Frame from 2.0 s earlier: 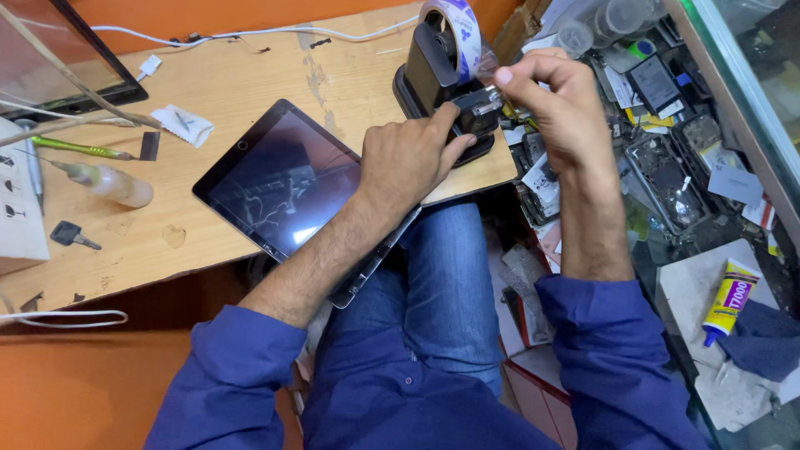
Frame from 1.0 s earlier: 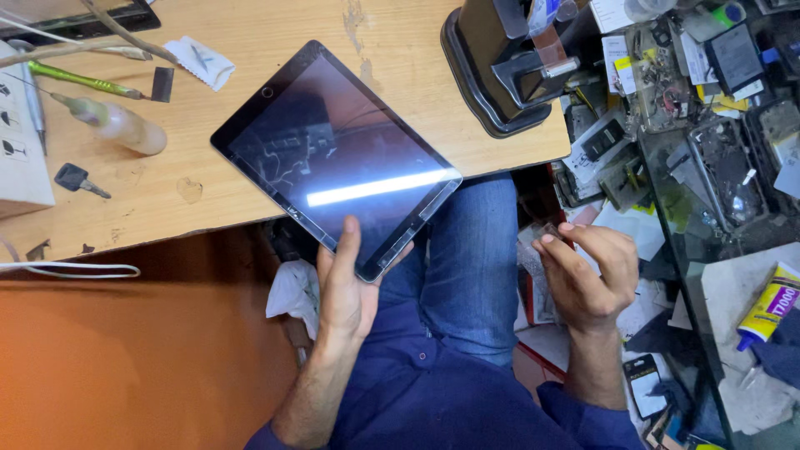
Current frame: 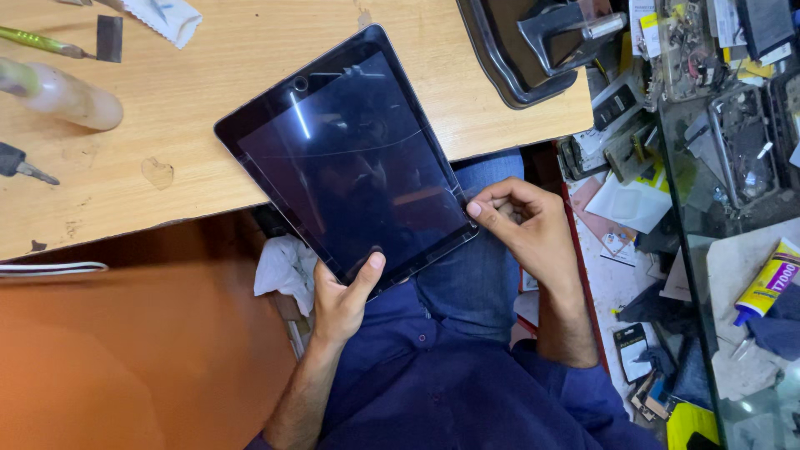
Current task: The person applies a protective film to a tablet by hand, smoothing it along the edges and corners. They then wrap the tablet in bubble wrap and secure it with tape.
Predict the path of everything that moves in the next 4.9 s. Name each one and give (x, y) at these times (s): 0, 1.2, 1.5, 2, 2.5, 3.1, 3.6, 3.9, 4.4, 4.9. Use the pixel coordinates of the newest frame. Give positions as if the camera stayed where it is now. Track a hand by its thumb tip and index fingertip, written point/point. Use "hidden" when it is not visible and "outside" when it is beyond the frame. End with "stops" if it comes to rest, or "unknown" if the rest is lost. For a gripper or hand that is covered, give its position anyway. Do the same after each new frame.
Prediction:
black tablet with cracked screen: (348, 162) (372, 184) (393, 200) (438, 285) (421, 335) (417, 349) (430, 349) (431, 349) (454, 332) (454, 320)
strip of clear tape: (462, 200) (466, 210) (505, 240) hidden hidden (464, 330) (486, 348) hidden hidden hidden
left hand: (376, 256)/(376, 246) (388, 272)/(386, 253) (405, 291)/(402, 271) (479, 421)/(471, 366) (468, 333)/(429, 320) (474, 349)/(434, 347) (469, 349)/(487, 338) (480, 364)/(475, 342) (500, 314)/(493, 299) (500, 220)/(491, 193)
right hand: (472, 209)/(476, 205) (470, 203)/(484, 188) (505, 263)/(518, 240) (538, 297)/(537, 284) (477, 330)/(470, 308) (479, 325)/(491, 329) (496, 343)/(495, 340) (488, 350)/(488, 345) (511, 311)/(508, 303) (672, 99)/(664, 90)

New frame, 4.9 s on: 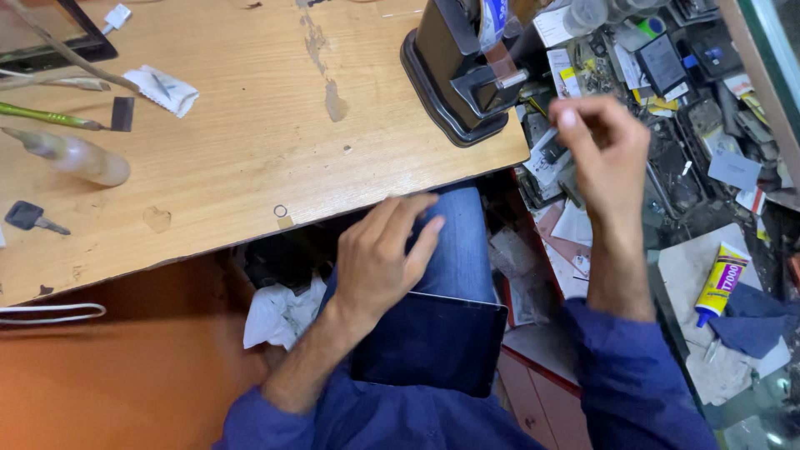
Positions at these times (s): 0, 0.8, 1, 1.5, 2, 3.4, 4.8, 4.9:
black tablet with cracked screen: (428, 342) (428, 342) (428, 342) (433, 326) (441, 235) (441, 225) (448, 235) (448, 236)
strip of clear tape: hidden (504, 118) (505, 164) (508, 276) (515, 225) (460, 190) (488, 207) (490, 209)
left hand: (438, 224)/(427, 202) (490, 123)/(466, 93) (480, 116)/(453, 104) (401, 296)/(397, 288) (409, 205)/(398, 188) (412, 194)/(397, 175) (408, 207)/(393, 194) (408, 207)/(395, 193)
right hand: (560, 116)/(556, 111) (520, 125)/(508, 122) (526, 118)/(522, 116) (504, 286)/(511, 283) (519, 222)/(540, 213) (476, 191)/(489, 183) (495, 212)/(518, 154) (500, 213)/(513, 159)

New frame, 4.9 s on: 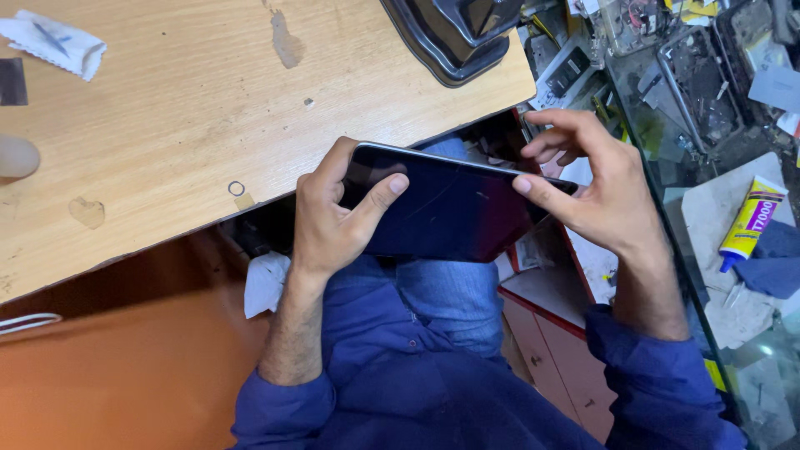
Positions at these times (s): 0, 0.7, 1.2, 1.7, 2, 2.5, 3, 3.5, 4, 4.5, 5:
black tablet with cracked screen: (450, 206) (463, 262) (476, 299) (470, 264) (500, 292) (531, 268) (535, 247) (473, 226) stops
strip of clear tape: (500, 172) (498, 259) hidden hidden hidden hidden hidden hidden hidden hidden hidden
strip of clear tape: hidden hidden hidden hidden hidden outside (524, 36) (534, 198) (515, 170) (516, 171) (514, 164)
left hand: (400, 178)/(384, 160) (448, 268)/(426, 241) (445, 299)/(420, 270) (436, 219)/(428, 207) (485, 202)/(493, 156) (523, 121)/(535, 29) (532, 132)/(524, 16) (499, 170)/(497, 145) (495, 171)/(492, 147) stops
right hand: (513, 178)/(530, 108) (502, 260)/(515, 261) (475, 285)/(496, 293) (507, 266)/(519, 252) (589, 6)/outside outside (527, 45)/(529, 45) (536, 212)/(552, 205) (519, 182)/(524, 179) (522, 181)/(527, 177) (517, 173)/(522, 174)

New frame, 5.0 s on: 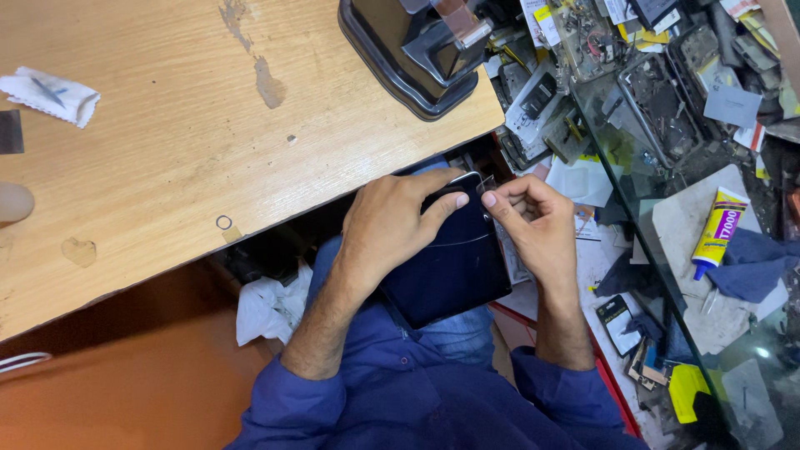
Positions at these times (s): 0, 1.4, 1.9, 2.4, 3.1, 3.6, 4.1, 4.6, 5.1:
black tablet with cracked screen: (444, 252) (452, 273) (445, 301) (449, 317) (437, 256) (501, 224) (508, 213) (427, 271) (420, 272)
strip of clear tape: (484, 188) (490, 225) hidden hidden hidden hidden hidden hidden hidden
strip of clear tape: hidden hidden hidden hidden hidden (445, 12) (478, 54) (509, 246) (477, 235)
left hand: (465, 199)/(459, 178) (472, 239)/(460, 213) (464, 294)/(446, 254) (485, 316)/(474, 251) (383, 209)/(387, 192) (463, 128)/(470, 62) (470, 125)/(468, 55) (432, 234)/(422, 207) (419, 233)/(408, 211)
right hand: (487, 196)/(492, 196) (501, 228)/(499, 228) (492, 270)/(487, 269) (490, 292)/(468, 277) (573, 152)/(525, 140) (461, 7)/(464, 21) (490, 57)/(491, 56) (520, 237)/(528, 227) (484, 237)/(492, 229)

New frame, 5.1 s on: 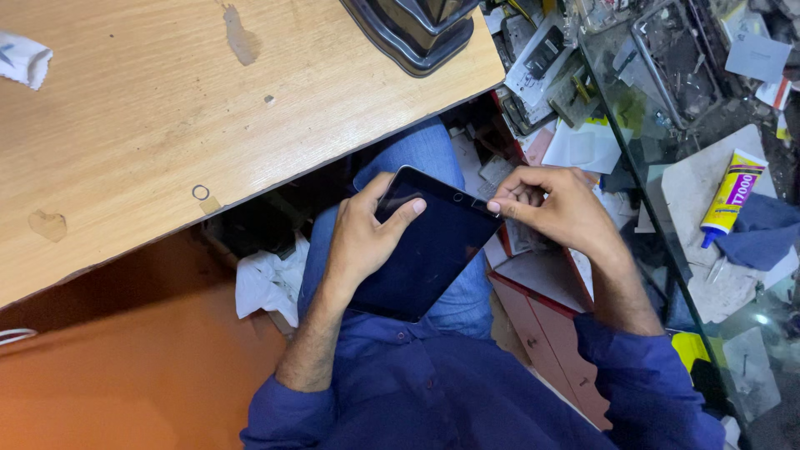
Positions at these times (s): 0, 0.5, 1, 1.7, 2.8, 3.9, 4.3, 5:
black tablet with cracked screen: (422, 245) (420, 243) (419, 242) (422, 243) (430, 307) (469, 204) (486, 194) (454, 216)
strip of clear tape: (484, 206) (479, 201) (471, 199) (471, 203) (469, 303) hidden hidden hidden
strip of clear tape: hidden hidden hidden hidden hidden outside (469, 21) (492, 150)
left hand: (422, 203)/(410, 180) (421, 202)/(408, 187) (420, 200)/(409, 182) (419, 201)/(408, 185) (414, 309)/(397, 290) (466, 108)/(479, 29) (463, 108)/(461, 20) (475, 179)/(458, 155)
right hand: (492, 208)/(500, 200) (487, 205)/(498, 181) (468, 197)/(481, 148) (472, 210)/(491, 169) (479, 293)/(494, 296) outside (477, 23)/(476, 27) (503, 151)/(513, 141)

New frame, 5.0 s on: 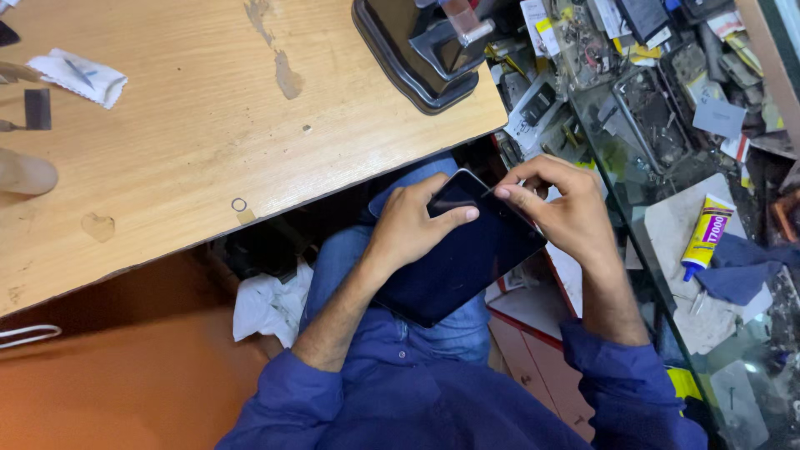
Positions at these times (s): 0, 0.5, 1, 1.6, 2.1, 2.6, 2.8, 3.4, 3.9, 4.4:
black tablet with cracked screen: (455, 250) (455, 250) (450, 252) (449, 254) (452, 256) (455, 307) (459, 330) (456, 303) (453, 227) (354, 180)
strip of clear tape: (490, 191) (471, 188) (467, 189) (466, 191) (478, 201) (479, 277) hidden hidden hidden (451, 273)
left hand: (475, 217)/(459, 195) (474, 214)/(454, 192) (472, 214)/(458, 188) (473, 217)/(456, 190) (473, 223)/(457, 198) (472, 305)/(460, 277) (473, 333)/(460, 304) (465, 313)/(436, 241) (377, 321)/(377, 245) (291, 223)/(284, 179)
right hand: (500, 192)/(509, 184) (482, 191)/(494, 182) (477, 194)/(488, 184) (467, 194)/(490, 157) (494, 206)/(497, 194) (487, 274)/(499, 278) (488, 303)/(496, 306) (482, 307)/(479, 286) (527, 267)/(530, 232) (459, 286)/(469, 214)

